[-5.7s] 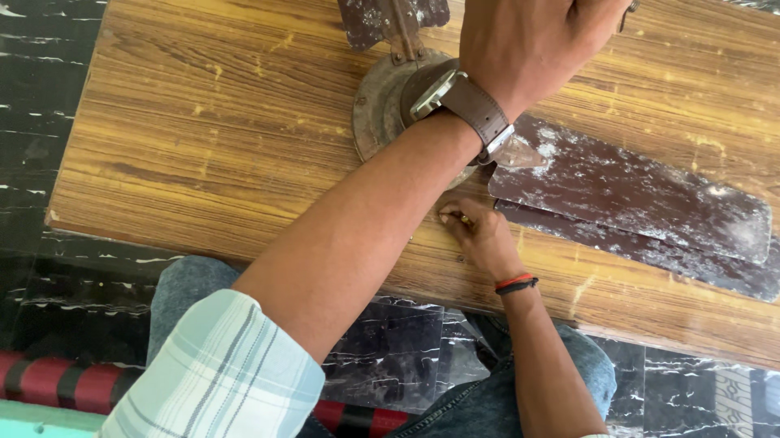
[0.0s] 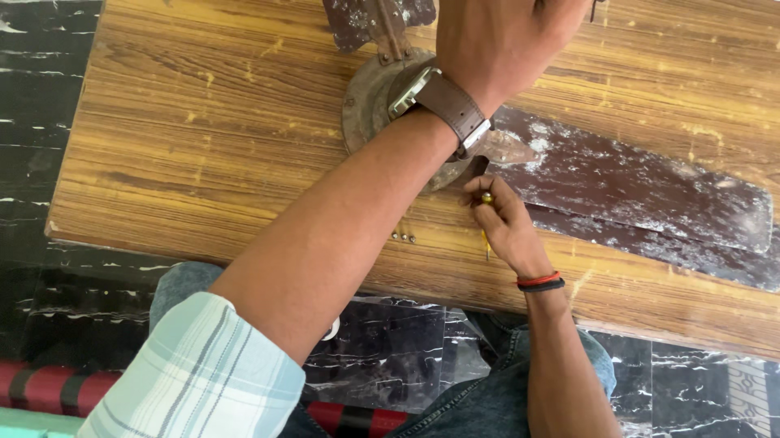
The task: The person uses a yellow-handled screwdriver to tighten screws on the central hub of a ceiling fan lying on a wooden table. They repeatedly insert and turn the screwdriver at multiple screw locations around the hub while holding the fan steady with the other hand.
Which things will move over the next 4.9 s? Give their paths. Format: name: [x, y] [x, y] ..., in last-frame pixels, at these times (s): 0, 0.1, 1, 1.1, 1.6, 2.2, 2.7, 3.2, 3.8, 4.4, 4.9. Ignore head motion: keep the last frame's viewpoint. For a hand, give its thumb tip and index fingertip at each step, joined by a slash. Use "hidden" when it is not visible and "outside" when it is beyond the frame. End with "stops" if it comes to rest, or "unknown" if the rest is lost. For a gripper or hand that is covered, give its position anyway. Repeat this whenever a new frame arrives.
yellow-handled screwdriver: [486, 219] [483, 218] [497, 185] [491, 187] [499, 160] [515, 119] [516, 119] [510, 122] [505, 122] [511, 120] [510, 125]
right hand: [480, 209]/[468, 189] [482, 204]/[470, 181] [501, 179]/[515, 165] [489, 180]/[506, 164] [507, 152]/[521, 141] [514, 118]/[540, 108] [507, 118]/[536, 113] [504, 119]/[528, 110] [500, 121]/[518, 102] [507, 120]/[524, 95] [511, 120]/[531, 107]

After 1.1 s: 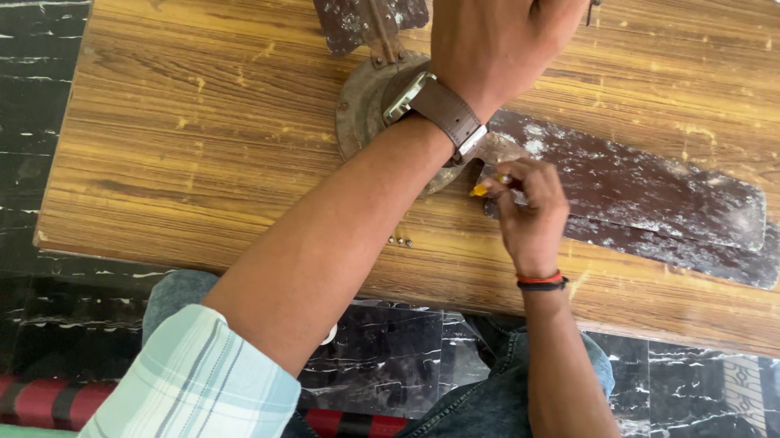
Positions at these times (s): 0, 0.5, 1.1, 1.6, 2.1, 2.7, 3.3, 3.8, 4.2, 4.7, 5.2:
yellow-handled screwdriver: [487, 186] [495, 159] [511, 117] [512, 118] [506, 120] [500, 121] [507, 119] [506, 123] [507, 120] [507, 124] hidden
left hand: outside/[536, 23] outside/[545, 15] outside/[550, 13] outside/[553, 13] outside/[541, 21] outside/[534, 33] outside/[546, 25] outside/[554, 26] outside/[547, 31] outside/[558, 36] outside/[565, 40]
right hand: [486, 179]/[502, 163] [503, 151]/[517, 139] [509, 117]/[535, 106] [502, 116]/[531, 112] [499, 118]/[523, 108] [496, 119]/[514, 101] [502, 119]/[519, 93] [506, 119]/[526, 105] [517, 117]/[527, 103] [511, 122]/[526, 116] [512, 123]/[520, 115]

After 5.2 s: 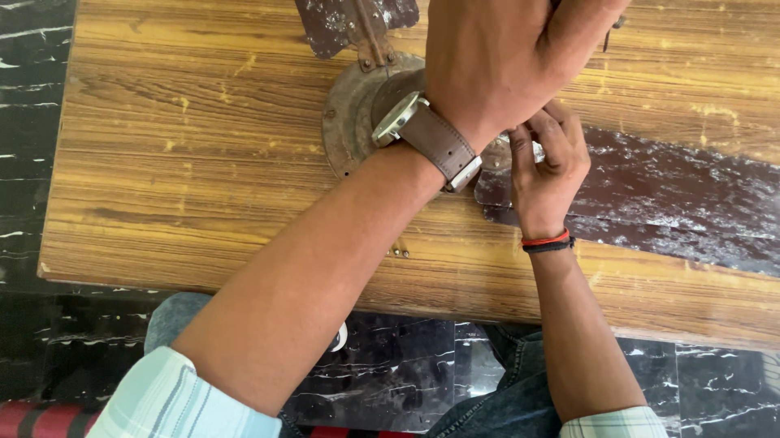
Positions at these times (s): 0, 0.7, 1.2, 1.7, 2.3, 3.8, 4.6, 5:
left hand: outside/[564, 32] outside/[562, 29] outside/[552, 34] outside/[550, 8] outside outside outside outside
right hand: [514, 122]/[522, 114] [514, 121]/[522, 109] [514, 112]/[525, 104] [505, 118]/[519, 102] [513, 114]/[527, 93] [513, 116]/[526, 91] [523, 115]/[546, 87] [513, 117]/[530, 96]

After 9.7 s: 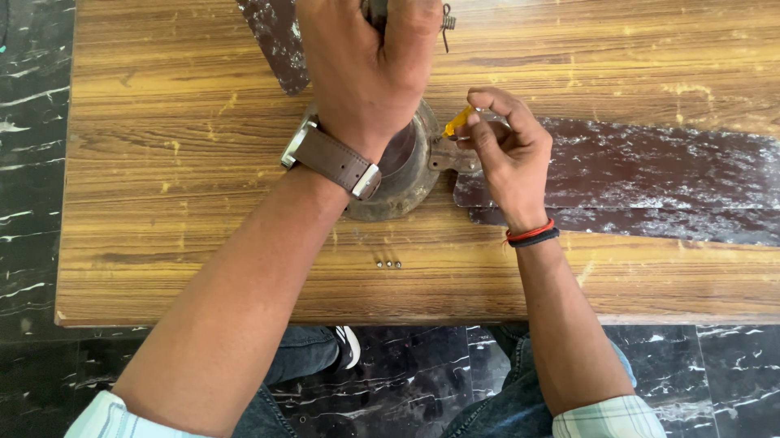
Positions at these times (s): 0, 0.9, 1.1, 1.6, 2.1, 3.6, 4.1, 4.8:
right hand: [474, 120]/[474, 100] [471, 120]/[477, 101] [471, 119]/[477, 102] [480, 116]/[489, 90] [474, 118]/[479, 102] [479, 114]/[477, 95] stops

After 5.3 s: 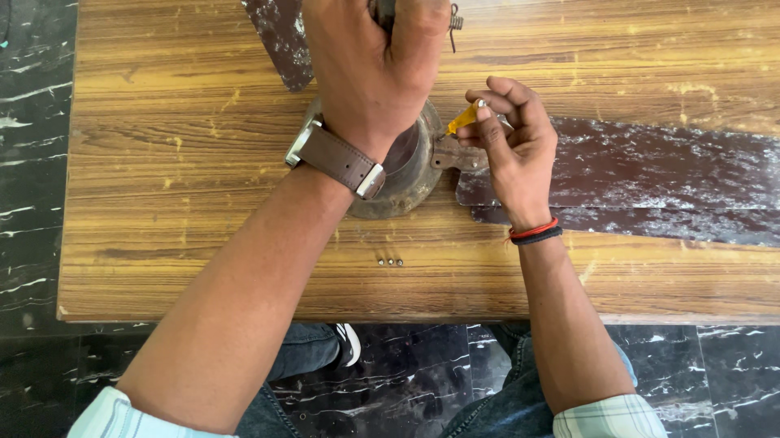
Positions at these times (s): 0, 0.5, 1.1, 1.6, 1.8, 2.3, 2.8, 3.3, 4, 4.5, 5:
right hand: [485, 111]/[495, 79] [492, 109]/[491, 91] [487, 112]/[491, 89] [485, 111]/[486, 92] [491, 110]/[489, 92] [489, 110]/[494, 88] [492, 109]/[490, 90] [488, 111]/[488, 89] [487, 109]/[484, 92] [477, 112]/[480, 91] [475, 112]/[474, 97]

